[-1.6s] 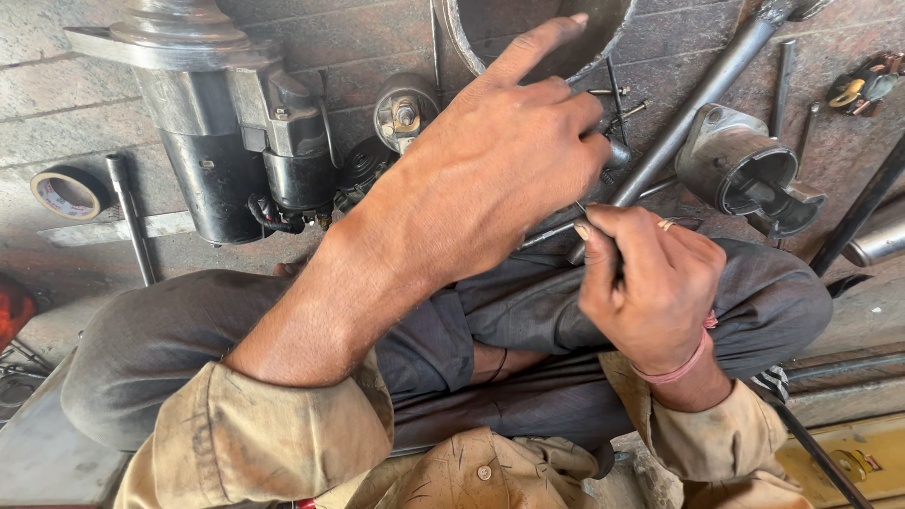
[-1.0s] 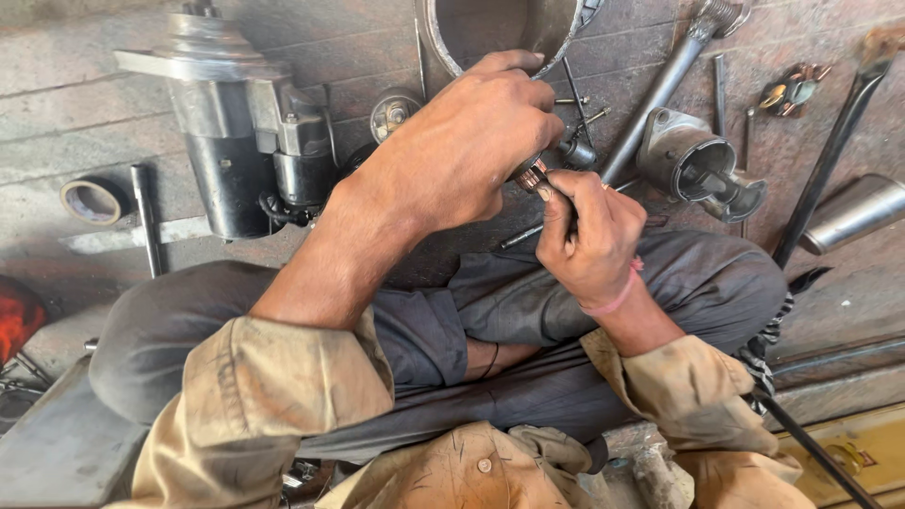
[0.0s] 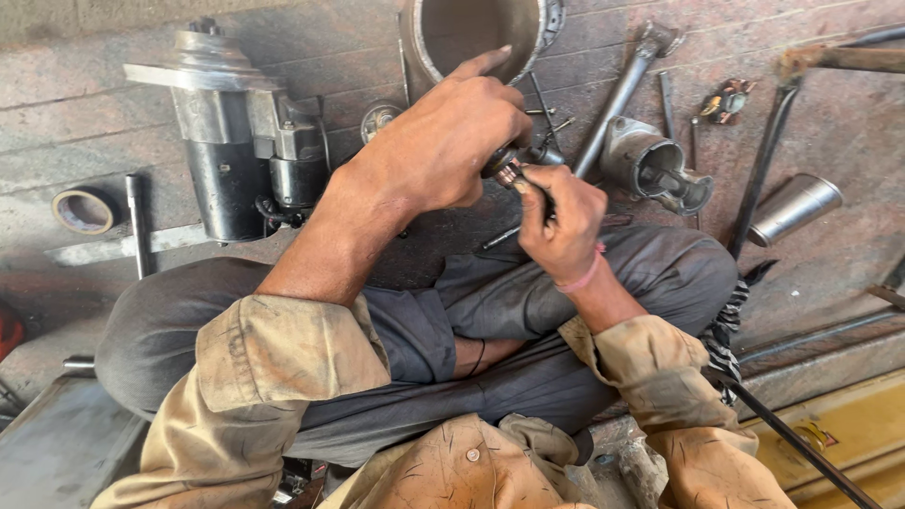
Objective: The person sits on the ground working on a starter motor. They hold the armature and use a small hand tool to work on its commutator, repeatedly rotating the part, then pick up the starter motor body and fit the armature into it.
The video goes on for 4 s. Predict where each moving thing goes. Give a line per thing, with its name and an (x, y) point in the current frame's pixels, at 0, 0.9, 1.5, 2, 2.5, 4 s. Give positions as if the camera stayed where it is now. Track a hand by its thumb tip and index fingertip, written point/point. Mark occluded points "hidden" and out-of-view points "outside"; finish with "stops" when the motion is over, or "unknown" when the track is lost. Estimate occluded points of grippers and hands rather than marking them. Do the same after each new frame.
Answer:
short hacksaw blade piece: (523, 177) (530, 193) (520, 184) (525, 191) (526, 196) (527, 209)
left hand: (469, 178)/(514, 148) (463, 170)/(513, 153) (468, 178)/(513, 158) (465, 181)/(515, 158) (471, 196)/(522, 166) (470, 188)/(514, 166)
right hand: (523, 177)/(529, 173) (538, 201)/(537, 182) (525, 194)/(527, 185) (528, 195)/(530, 187) (529, 201)/(533, 193) (530, 221)/(531, 208)

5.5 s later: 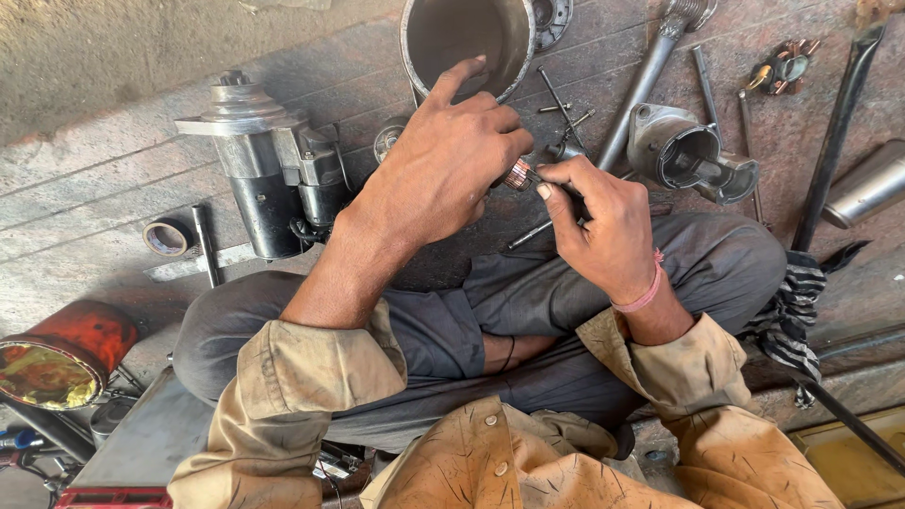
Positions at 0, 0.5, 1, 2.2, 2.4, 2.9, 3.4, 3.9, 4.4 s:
armature with copper commutator: (512, 171) (512, 172) (510, 177) (516, 192) (518, 185) (525, 168) (511, 184) (541, 334) (517, 404)
short hacksaw blade piece: (539, 178) (534, 183) (532, 195) (575, 154) (574, 150) (569, 139) hidden hidden hidden
black and white patterned cloth: (789, 311) (789, 311) (789, 311) (789, 311) (789, 311) (789, 311) (789, 311) (782, 349) (877, 426)
left hand: (474, 171)/(509, 154) (477, 177)/(509, 159) (486, 181)/(513, 167) (485, 169)/(539, 146) (476, 164)/(529, 141) (474, 174)/(532, 131) (468, 207)/(514, 152) (547, 373)/(582, 313) (525, 441)/(549, 386)
right hand: (542, 184)/(546, 172) (539, 189)/(538, 182) (538, 200)/(531, 185) (580, 159)/(581, 155) (580, 159)/(580, 152) (576, 149)/(577, 144) (521, 233)/(511, 205) (806, 328)/(843, 329) outside

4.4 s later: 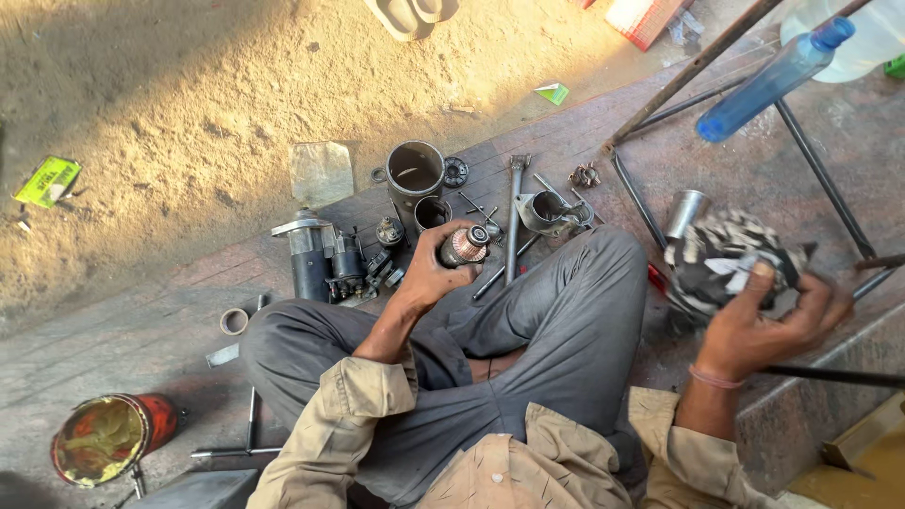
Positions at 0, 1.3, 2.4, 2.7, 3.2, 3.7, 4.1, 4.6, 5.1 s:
armature with copper commutator: (464, 246) (459, 228) (484, 253) (483, 255) (485, 257) (484, 265) (481, 264) (466, 243) (481, 241)
black and white patterned cloth: (728, 262) (508, 279) (532, 256) (529, 259) (528, 253) (532, 255) (549, 251) (541, 272) (547, 257)
left hand: (477, 271)/(481, 236) (474, 248)/(471, 225) (496, 279)/(503, 257) (494, 280)/(505, 251) (498, 280)/(498, 268) (496, 290)/(503, 258) (495, 290)/(501, 253) (482, 266)/(485, 240) (494, 255)/(496, 234)
right hand: (755, 267)/(772, 284) (537, 206)/(508, 221) (507, 253)/(508, 235) (506, 259)/(515, 242) (498, 251)/(502, 239) (495, 259)/(506, 240) (484, 263)/(509, 244) (542, 244)/(544, 246) (632, 226)/(572, 215)

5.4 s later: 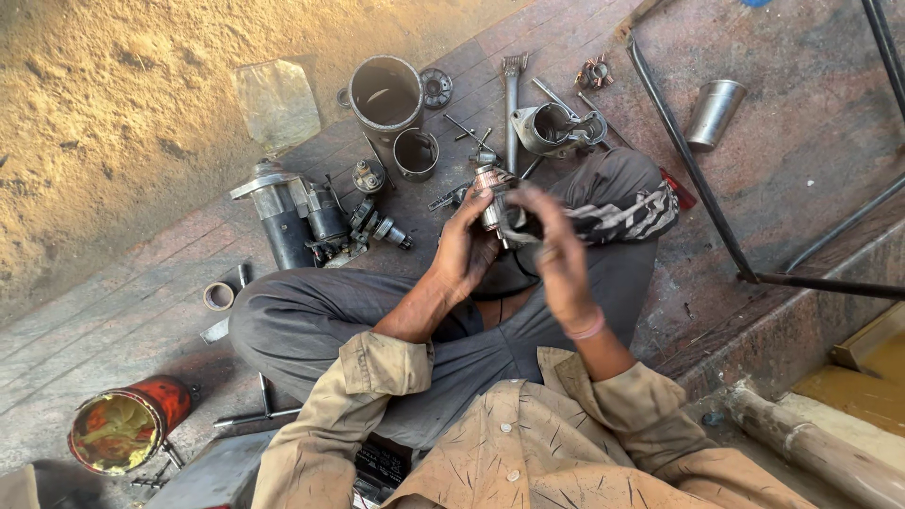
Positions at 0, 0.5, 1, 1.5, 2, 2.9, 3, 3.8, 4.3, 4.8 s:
armature with copper commutator: (492, 198) (478, 193) (476, 203) (348, 165) (243, 221) (443, 214) (448, 208) hidden hidden hidden
black and white patterned cloth: (594, 219) (569, 220) (718, 196) (843, 245) (682, 253) (694, 244) (694, 244) (694, 244) (698, 243) (711, 238)
black cylindrical motor housing: (414, 153) (414, 153) (414, 153) (414, 153) (414, 153) (414, 153) (414, 153) (414, 153) (428, 156) (489, 174)
left hand: (485, 192)/(498, 179) (463, 177)/(483, 161) (467, 186)/(485, 168) (332, 165)/(332, 133) (240, 223)/(210, 175) (447, 203)/(432, 187) (458, 211)/(437, 190) (460, 169)/(407, 136) (463, 169)/(420, 140) (520, 197)/(500, 148)
right hand: (544, 244)/(528, 186) (550, 243)/(582, 196) (835, 201)/(840, 186) (845, 218)/(850, 202) (686, 242)/(697, 199) (533, 195)/(534, 181) (537, 192)/(538, 178) (798, 185)/(810, 181) (763, 204)/(762, 217) (809, 198)/(807, 197)

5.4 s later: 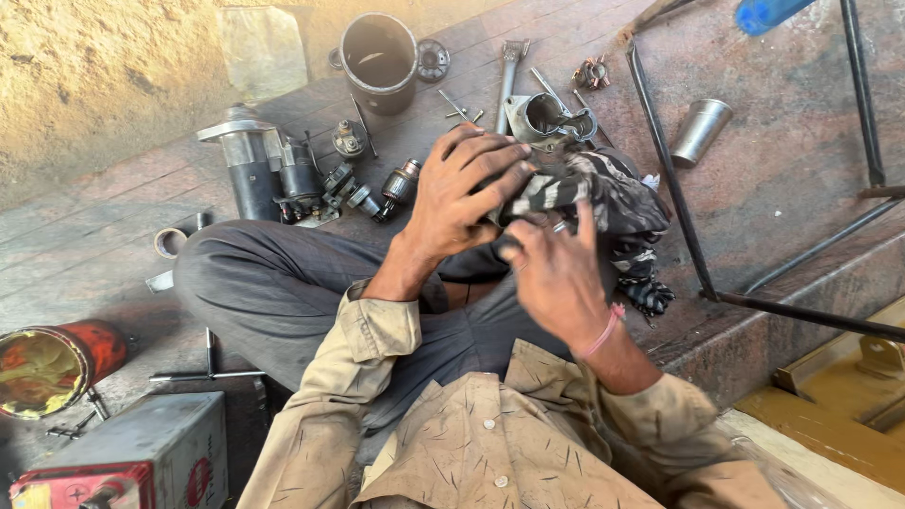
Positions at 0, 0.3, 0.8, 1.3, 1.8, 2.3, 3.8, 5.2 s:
black and white patterned cloth: (601, 205) (598, 207) (602, 211) (605, 213) (600, 201) (584, 203) (584, 218) (595, 214)
black cylindrical motor housing: (484, 177) (475, 180) (499, 206) (502, 212) (513, 211) (518, 216) (499, 187) (497, 201)
left hand: (513, 210)/(528, 165) (510, 216)/(526, 184) (503, 231)/(535, 193) (500, 230)/(535, 194) (506, 227)/(532, 181) (524, 260)/(534, 198) (517, 230)/(508, 161) (488, 185)/(479, 162)
right hand: (513, 249)/(512, 223) (497, 258)/(511, 246) (519, 240)/(527, 241) (557, 211)/(548, 207) (571, 208)/(560, 210) (587, 206)/(616, 191) (583, 227)/(594, 208) (512, 236)/(546, 216)

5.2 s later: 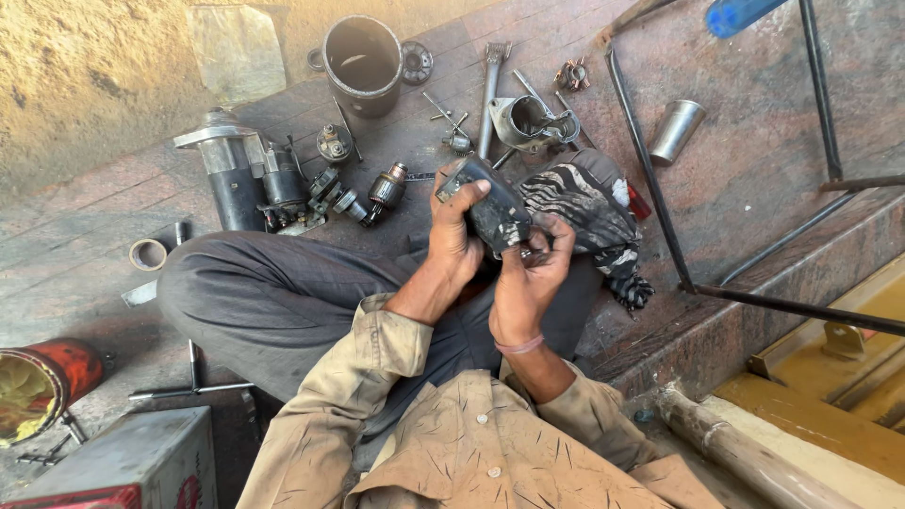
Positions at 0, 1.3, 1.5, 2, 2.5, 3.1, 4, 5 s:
black and white patterned cloth: (583, 215) (574, 220) (576, 215) (573, 215) (562, 214) (572, 217) (564, 220) (577, 219)
black cylindrical motor housing: (488, 205) (468, 209) (467, 194) (471, 201) (461, 202) (477, 202) (464, 202) (487, 197)
left hand: (479, 190)/(469, 167) (444, 167)/(451, 175) (438, 148)/(452, 158) (440, 164)/(446, 160) (430, 164)/(445, 173) (458, 164)/(441, 144) (435, 163)/(445, 172) (471, 169)/(442, 143)
right hand: (504, 239)/(537, 219) (479, 236)/(494, 240) (488, 227)/(510, 221) (505, 209)/(529, 205) (475, 232)/(493, 233) (504, 222)/(528, 208) (470, 232)/(494, 233) (514, 208)/(535, 196)

